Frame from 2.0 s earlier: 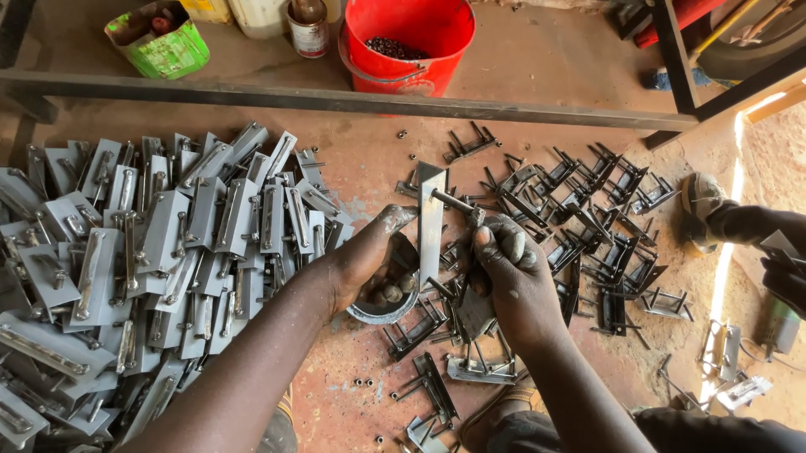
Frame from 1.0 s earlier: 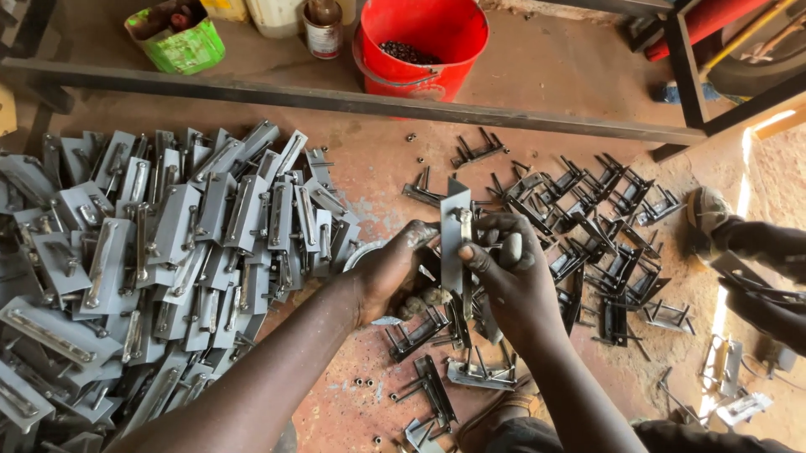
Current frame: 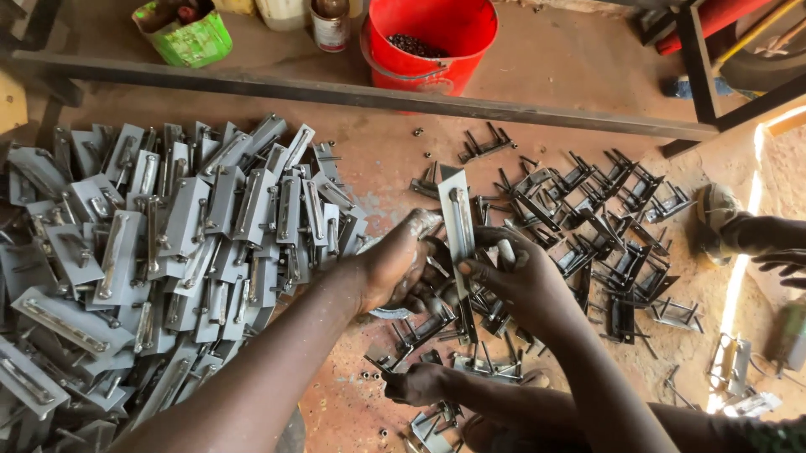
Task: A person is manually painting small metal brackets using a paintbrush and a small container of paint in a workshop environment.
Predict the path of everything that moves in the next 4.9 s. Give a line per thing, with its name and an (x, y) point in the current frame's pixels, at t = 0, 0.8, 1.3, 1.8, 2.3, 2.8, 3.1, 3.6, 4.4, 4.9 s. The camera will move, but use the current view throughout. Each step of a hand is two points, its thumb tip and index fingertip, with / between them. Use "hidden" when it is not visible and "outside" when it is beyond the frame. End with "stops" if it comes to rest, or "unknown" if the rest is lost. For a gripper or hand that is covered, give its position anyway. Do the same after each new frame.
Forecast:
grey metal bracket with bolts: (457, 233) (446, 281) (242, 300) hidden hidden hidden hidden hidden hidden hidden
paint-covered paintbrush: (506, 274) (455, 281) (426, 284) hidden hidden hidden hidden hidden (504, 293) (461, 271)
metal angle bracket with holes: hidden hidden hidden hidden hidden hidden hidden hidden (498, 192) (411, 170)
left hand: (440, 213)/(452, 261) (417, 270)/(445, 254) (204, 333)/(206, 320) outside (84, 332)/(90, 309) (483, 254)/(475, 262) (440, 204)/(437, 232) (433, 208)/(425, 212) (494, 246)/(485, 253) (392, 202)/(398, 197)
right hand: (452, 272)/(464, 244) (435, 308)/(439, 278) (395, 282)/(397, 269) unknown

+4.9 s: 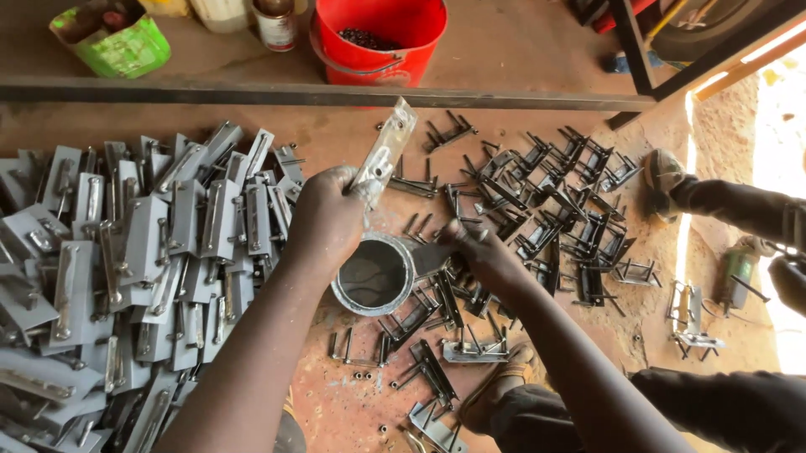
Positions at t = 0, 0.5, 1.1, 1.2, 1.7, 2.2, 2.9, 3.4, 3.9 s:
paint-covered paintbrush: (441, 253) (422, 251) (399, 250) (406, 249) (454, 217) (456, 191) (489, 173) (501, 176) (504, 171)
metal angle bracket with holes: (382, 157) (370, 156) (370, 152) (367, 155) (359, 178) (383, 191) (378, 187) (384, 181) (380, 178)
left hand: (367, 191)/(371, 186) (345, 186)/(354, 178) (337, 160)/(341, 156) (330, 161)/(333, 157) (313, 164)/(311, 168) (353, 170)/(355, 188) (331, 168)/(333, 176) (325, 161)/(340, 176) (314, 163)/(328, 175)
right hand: (449, 230)/(440, 240) (360, 276)/(366, 273) (410, 256)/(409, 254) (434, 238)/(432, 244) (487, 203)/(474, 212) (481, 182)/(481, 188) (508, 159)/(510, 166) (525, 161)/(525, 165) (530, 155)/(530, 161)

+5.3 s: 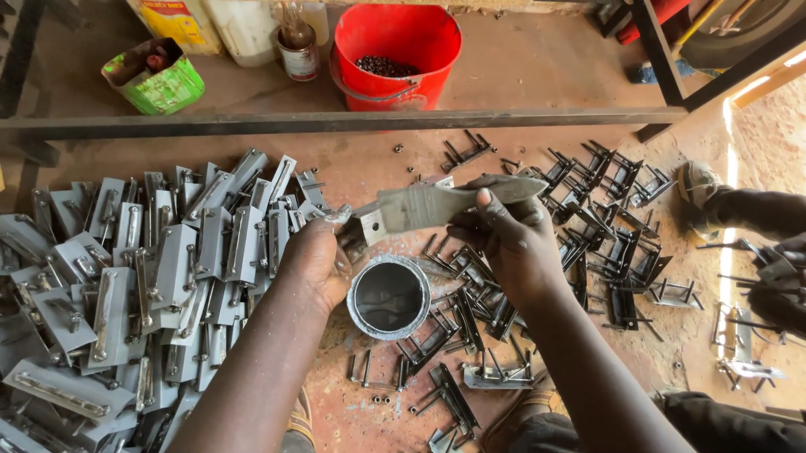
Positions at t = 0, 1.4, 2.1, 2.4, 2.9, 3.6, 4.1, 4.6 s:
paint-covered paintbrush: (451, 203) (468, 192) (519, 168) (527, 170) (479, 189) (490, 190) (488, 199) (493, 202)
metal angle bracket with holes: (384, 220) (383, 200) (394, 213) (388, 211) (386, 203) (387, 207) (393, 212) (412, 216)
left hand: (348, 211)/(352, 220) (328, 212)/(338, 227) (342, 212)/(347, 226) (334, 213)/(342, 224) (338, 206)/(342, 216) (336, 209)/(340, 220) (339, 205)/(344, 211) (363, 209)/(357, 204)
right hand: (480, 197)/(472, 188) (461, 209)/(455, 195) (541, 168)/(536, 158) (556, 167)/(551, 157) (516, 185)/(507, 174) (508, 189)/(501, 179) (509, 191)/(507, 180) (506, 184)/(505, 187)

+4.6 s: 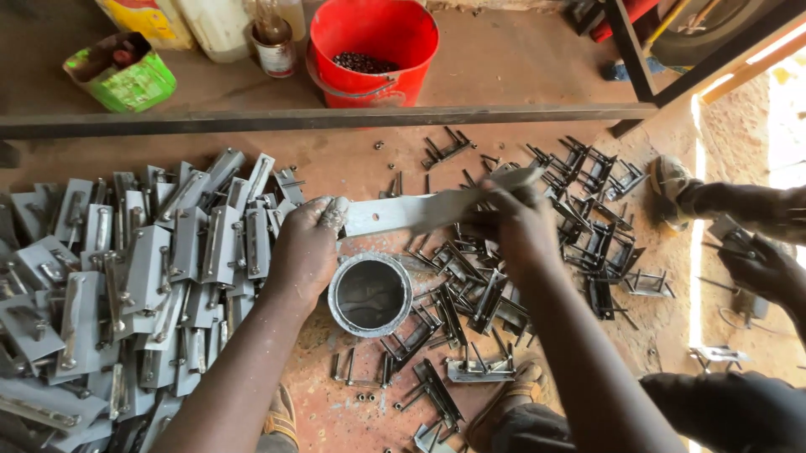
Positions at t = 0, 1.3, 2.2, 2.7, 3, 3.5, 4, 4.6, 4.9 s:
paint-covered paintbrush: (472, 199) (479, 257) (468, 221) (496, 232) (471, 202) (491, 202) (502, 197) (472, 201) (413, 234)
metal angle bracket with holes: (393, 214) (387, 201) (384, 196) (389, 199) (388, 206) (396, 208) (385, 203) (376, 203) (382, 226)
left hand: (343, 207)/(338, 202) (332, 200)/(339, 204) (333, 211)/(327, 207) (349, 219)/(351, 227) (346, 217)/(359, 229) (348, 220)/(360, 240) (335, 216)/(344, 227) (331, 217)/(342, 230) (362, 241)/(372, 255)
right hand: (485, 181)/(484, 184) (461, 217)/(450, 204) (441, 222)/(438, 211) (483, 197)/(472, 197) (506, 170)/(493, 191) (477, 195)/(481, 199) (512, 178)/(510, 192) (469, 217)/(466, 212) (402, 245)/(400, 236)

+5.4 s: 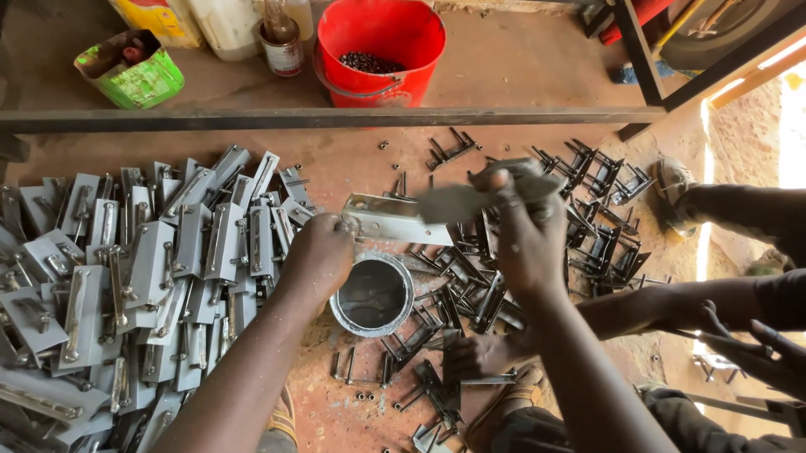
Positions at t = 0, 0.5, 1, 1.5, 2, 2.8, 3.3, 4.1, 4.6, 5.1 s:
paint-covered paintbrush: (481, 199) (485, 245) (493, 212) (531, 179) (462, 184) (460, 198) (436, 203) (479, 187) (489, 185) (443, 189)
metal angle bracket with holes: (395, 220) (401, 206) (410, 209) (402, 210) (416, 230) (391, 210) (386, 213) (379, 195) (377, 197) (388, 202)
left hand: (352, 227)/(356, 243) (349, 213)/(358, 242) (374, 226)/(384, 246) (350, 223)/(364, 240) (370, 227)/(375, 245) (344, 208)/(354, 230) (341, 209)/(354, 230) (333, 199)/(334, 218) (320, 200)/(333, 219) (342, 202)/(349, 221)
right hand: (493, 176)/(478, 180) (462, 230)/(455, 217) (470, 217)/(468, 201) (559, 159)/(534, 180) (472, 181)/(464, 174) (470, 197)/(465, 199) (451, 199)/(441, 204) (489, 192)/(485, 199) (484, 198)/(480, 197) (453, 202)/(448, 192)

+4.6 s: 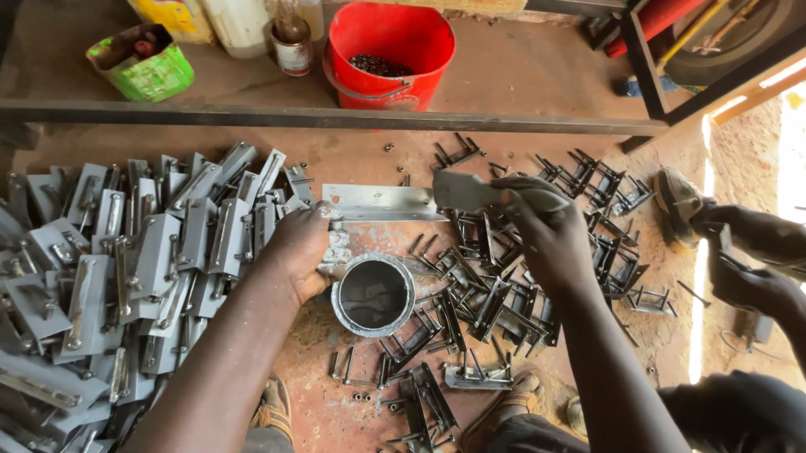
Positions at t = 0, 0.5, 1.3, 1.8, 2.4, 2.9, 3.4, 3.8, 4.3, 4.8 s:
paint-covered paintbrush: (494, 195) (450, 197) (427, 208) (511, 198) (475, 209) (456, 227) (472, 203) (526, 191) (503, 200) (411, 251)
metal angle bracket with holes: (383, 203) (394, 208) (404, 227) (382, 191) (419, 205) (380, 187) (383, 194) (385, 185) (390, 199) (400, 219)
left hand: (327, 203)/(338, 222) (348, 206)/(355, 225) (356, 212)/(372, 233) (328, 199)/(342, 214) (366, 215)/(377, 220) (331, 195)/(339, 192) (343, 198)/(344, 213) (329, 194)/(344, 213) (341, 204)/(352, 223) (368, 226)/(382, 249)
right hand: (489, 208)/(484, 207) (459, 210)/(454, 200) (440, 210)/(436, 201) (540, 182)/(532, 190) (510, 187)/(494, 201) (461, 232)/(457, 217) (493, 193)/(482, 198) (550, 182)/(540, 186) (504, 204)/(496, 202) (403, 257)/(399, 236)

